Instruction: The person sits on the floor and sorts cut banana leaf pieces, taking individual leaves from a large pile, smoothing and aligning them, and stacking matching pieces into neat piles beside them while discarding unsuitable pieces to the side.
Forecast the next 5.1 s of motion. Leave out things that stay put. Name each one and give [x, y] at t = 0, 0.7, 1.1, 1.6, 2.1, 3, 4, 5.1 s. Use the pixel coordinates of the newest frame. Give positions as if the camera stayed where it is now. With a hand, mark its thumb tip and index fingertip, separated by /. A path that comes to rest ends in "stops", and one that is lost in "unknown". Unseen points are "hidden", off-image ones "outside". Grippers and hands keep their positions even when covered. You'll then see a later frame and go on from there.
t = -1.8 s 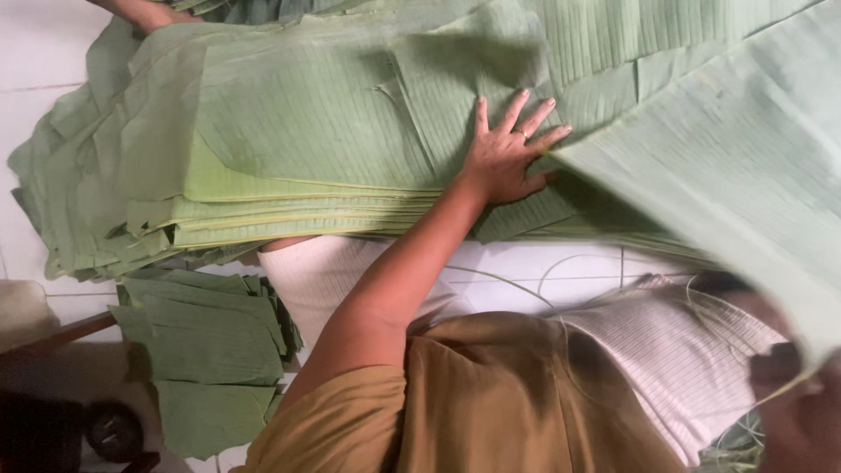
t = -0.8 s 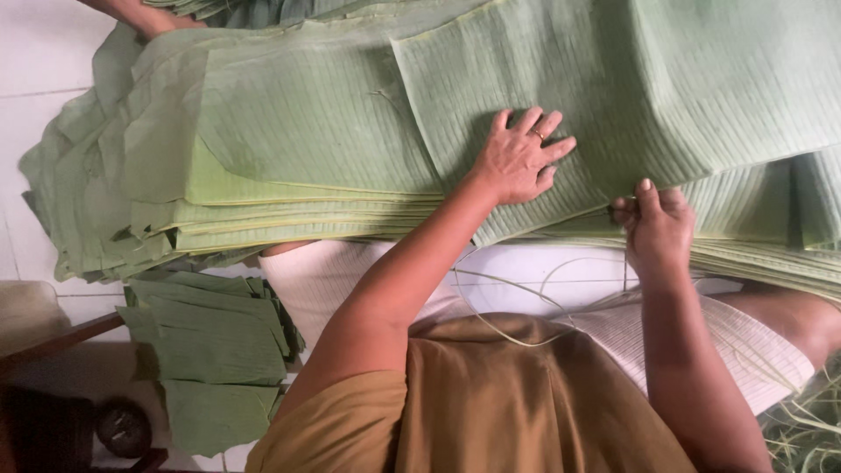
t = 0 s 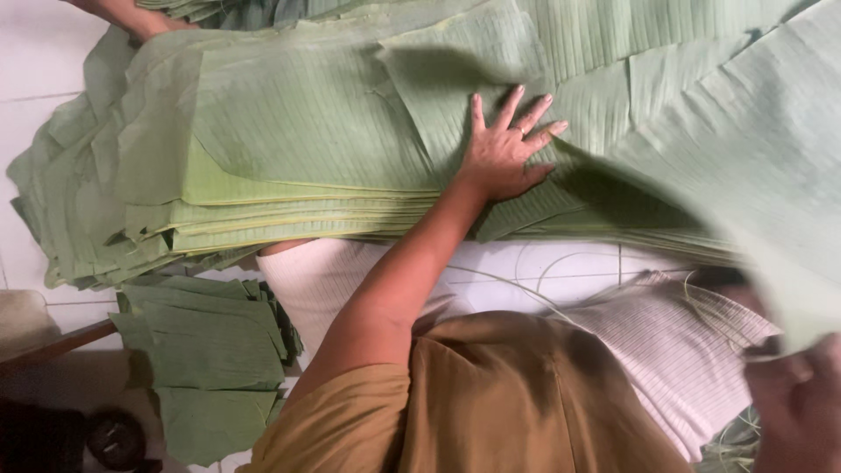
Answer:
long banana leaf: [736, 164] [609, 99] [634, 93] [698, 144] [760, 183] [585, 102] [602, 148] [560, 145]
stack of banana leaf pieces: [467, 85] hidden hidden [464, 84] [473, 85] [432, 60] stops
left hand: [549, 165]/[559, 123] [546, 173]/[562, 144] [550, 171]/[565, 139] [547, 174]/[555, 136] [549, 167]/[564, 128] [546, 172]/[561, 137] [505, 113]/[506, 101] [540, 166]/[550, 125]
right hand: [804, 322]/[794, 292] [540, 229]/[539, 227] [653, 177]/[648, 172] [702, 283]/[692, 276] [792, 335]/[782, 343] [627, 167]/[617, 172] [588, 266]/[579, 275] [605, 200]/[601, 199]

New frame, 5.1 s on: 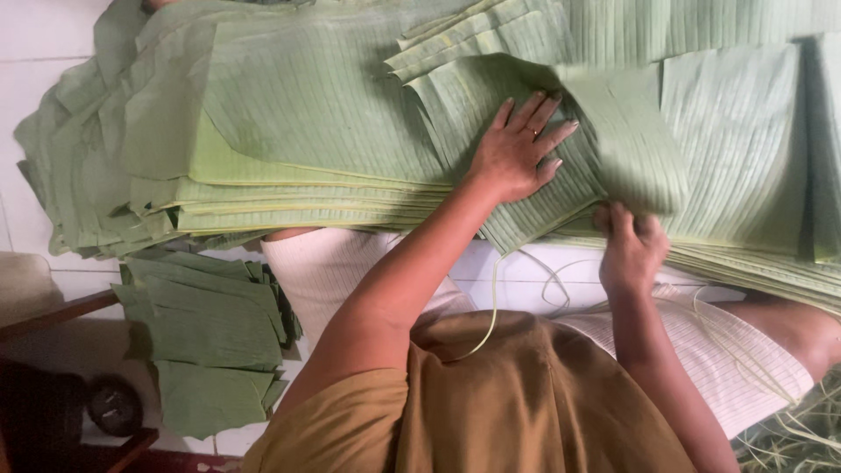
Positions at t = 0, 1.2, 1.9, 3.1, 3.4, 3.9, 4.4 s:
long banana leaf: [578, 145] [292, 142] [215, 324] stops
stack of banana leaf pieces: [473, 39] [473, 39] [473, 39] [473, 39] [513, 132] [524, 142] [535, 143]
left hand: [556, 165]/[570, 123] [325, 165]/[313, 143] [300, 203]/[260, 183] [474, 156]/[461, 139] [475, 176]/[469, 177] [480, 180]/[467, 184] [469, 186]/[464, 182]
right hand: [620, 205]/[616, 204] [580, 277]/[597, 252] [576, 262]/[583, 253] [816, 243]/[833, 222] [617, 144]/[638, 128] [600, 190]/[597, 183] [557, 221]/[559, 213]

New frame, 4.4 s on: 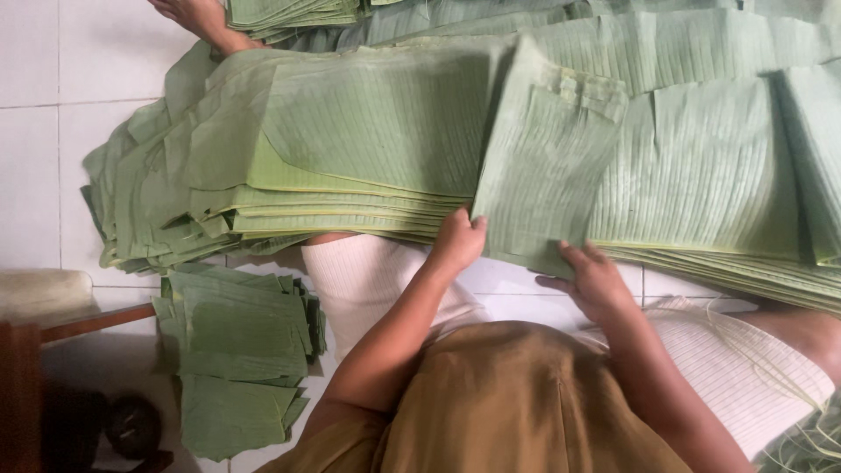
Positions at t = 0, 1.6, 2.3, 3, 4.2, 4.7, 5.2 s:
stack of banana leaf pieces: [545, 164] outside stops
long banana leaf: [815, 158] [666, 137] [655, 114] [661, 113] [709, 153] [723, 155] [711, 175]
rounded banana leaf tip: hidden hidden hidden hidden [519, 164] [377, 71] outside
left hand: [483, 214]/[478, 212] [358, 2]/outside [534, 191]/[545, 170] [554, 194]/[571, 169] [555, 238]/[563, 204] [318, 85]/[315, 87] outside
right hand: [568, 245]/[570, 241] [628, 257]/[624, 270] [602, 206]/[605, 200] [619, 201]/[614, 200] [664, 283]/[660, 283] [644, 292]/[632, 290] [640, 314]/[626, 304]

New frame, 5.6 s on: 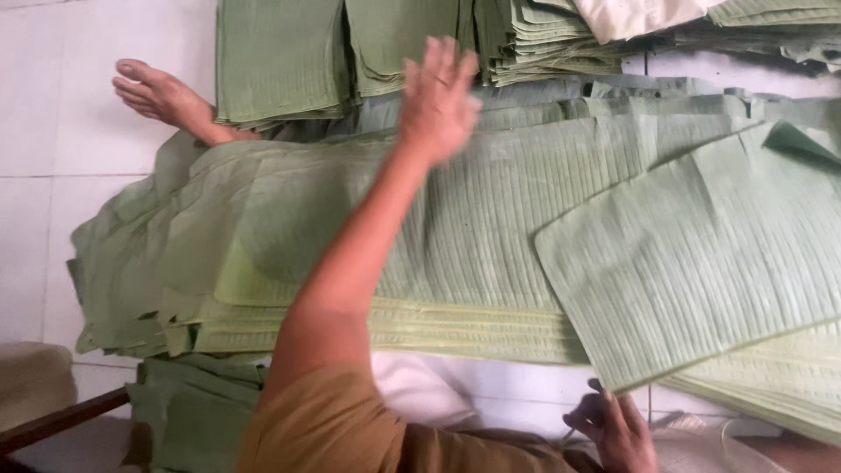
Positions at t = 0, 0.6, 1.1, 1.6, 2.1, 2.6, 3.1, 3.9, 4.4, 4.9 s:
long banana leaf: [696, 250] [671, 218] [668, 211] [691, 224] [786, 223] [761, 218] [761, 218] [711, 269] [685, 240] [682, 235]
stack of banana leaf pieces: hidden hidden hidden hidden [541, 326] [553, 252] [549, 245] [530, 325] [510, 189] [510, 189]
narrow banana leaf strip: hidden hidden hidden hidden hidden hidden hidden [555, 286] [475, 297] [593, 430]
left hand: [476, 102]/[470, 51] [560, 259]/[577, 225] [581, 291]/[605, 274] [586, 293]/[605, 273] [557, 194]/[573, 146] [572, 260]/[588, 225] [579, 275]/[606, 254] [548, 182]/[578, 137] [578, 265]/[601, 229] [570, 266]/[603, 243]
right hand: [610, 395]/[592, 384] [602, 433]/[592, 426] [650, 308]/[637, 313] [678, 333]/[673, 340] [643, 430]/[629, 421] [543, 384]/[534, 380] [687, 335]/[684, 322] [642, 415]/[626, 429] [494, 365]/[499, 384] [678, 431]/[684, 410]

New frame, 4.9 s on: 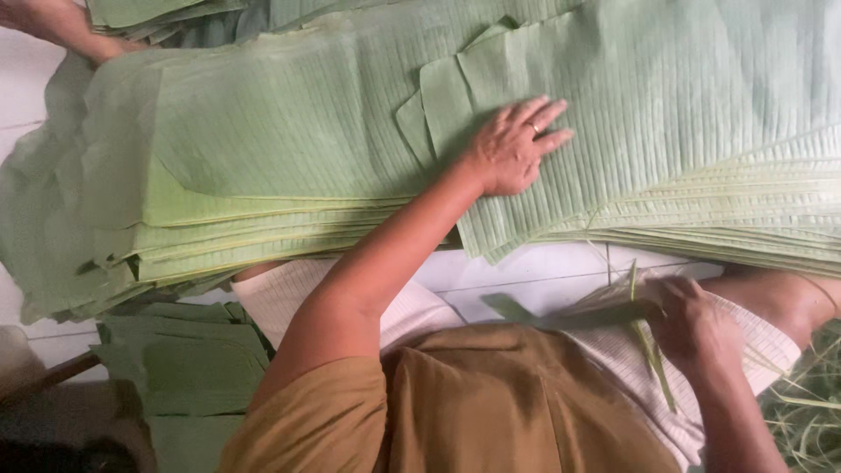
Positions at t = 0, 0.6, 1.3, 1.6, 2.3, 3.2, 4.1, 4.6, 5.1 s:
long banana leaf: [644, 112] [686, 103] [621, 107] [613, 97] [605, 108] [542, 139] [587, 116] [682, 155] [682, 155]
stack of banana leaf pieces: [414, 129] [414, 129] [414, 129] [414, 129] [414, 129] [414, 129] [485, 125] [499, 149] [482, 151]
narrow banana leaf strip: [565, 315] [558, 262] stops
left hand: [534, 163]/[565, 133] [570, 191]/[585, 165] [541, 134]/[555, 90] [534, 147]/[549, 106] [551, 183]/[570, 163] [543, 157]/[558, 114] [549, 170]/[563, 144] [496, 172]/[481, 150] [460, 217]/[443, 224]
right hand: [643, 304]/[649, 284] [708, 210]/[717, 217] [500, 260]/[499, 280] [584, 320]/[572, 307] [608, 178]/[604, 189] [529, 278]/[528, 281] [605, 165]/[614, 170] [733, 219]/[774, 189] [538, 172]/[560, 173]

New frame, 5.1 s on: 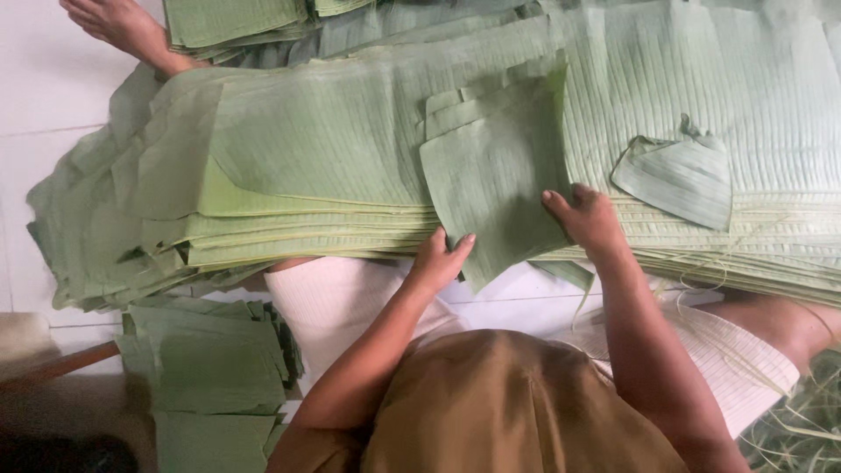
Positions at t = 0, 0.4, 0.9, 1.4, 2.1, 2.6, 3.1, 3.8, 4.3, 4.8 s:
stack of banana leaf pieces: [499, 171] [516, 176] [544, 151] [406, 67] outside outside stops
long banana leaf: [381, 125] [381, 125] [381, 125] [381, 125] [381, 125] [381, 125] [381, 125] [559, 118] [577, 136] [666, 139]
left hand: [472, 237]/[454, 244] [470, 231]/[469, 220] [460, 226]/[453, 206] [353, 160]/[341, 150] [332, 11]/[327, 4] [370, 10]/outside [478, 206]/[478, 181] [476, 200]/[475, 194] [536, 238]/[548, 224] [536, 222]/[537, 189]
right hand: [547, 198]/[567, 201] [558, 223]/[550, 212] [551, 218]/[557, 215] [661, 270]/[710, 249] [671, 310]/[699, 302] [646, 265]/[633, 279] [644, 334]/[637, 323] [767, 343]/[784, 328] [629, 210]/[620, 216] [649, 222]/[646, 237]

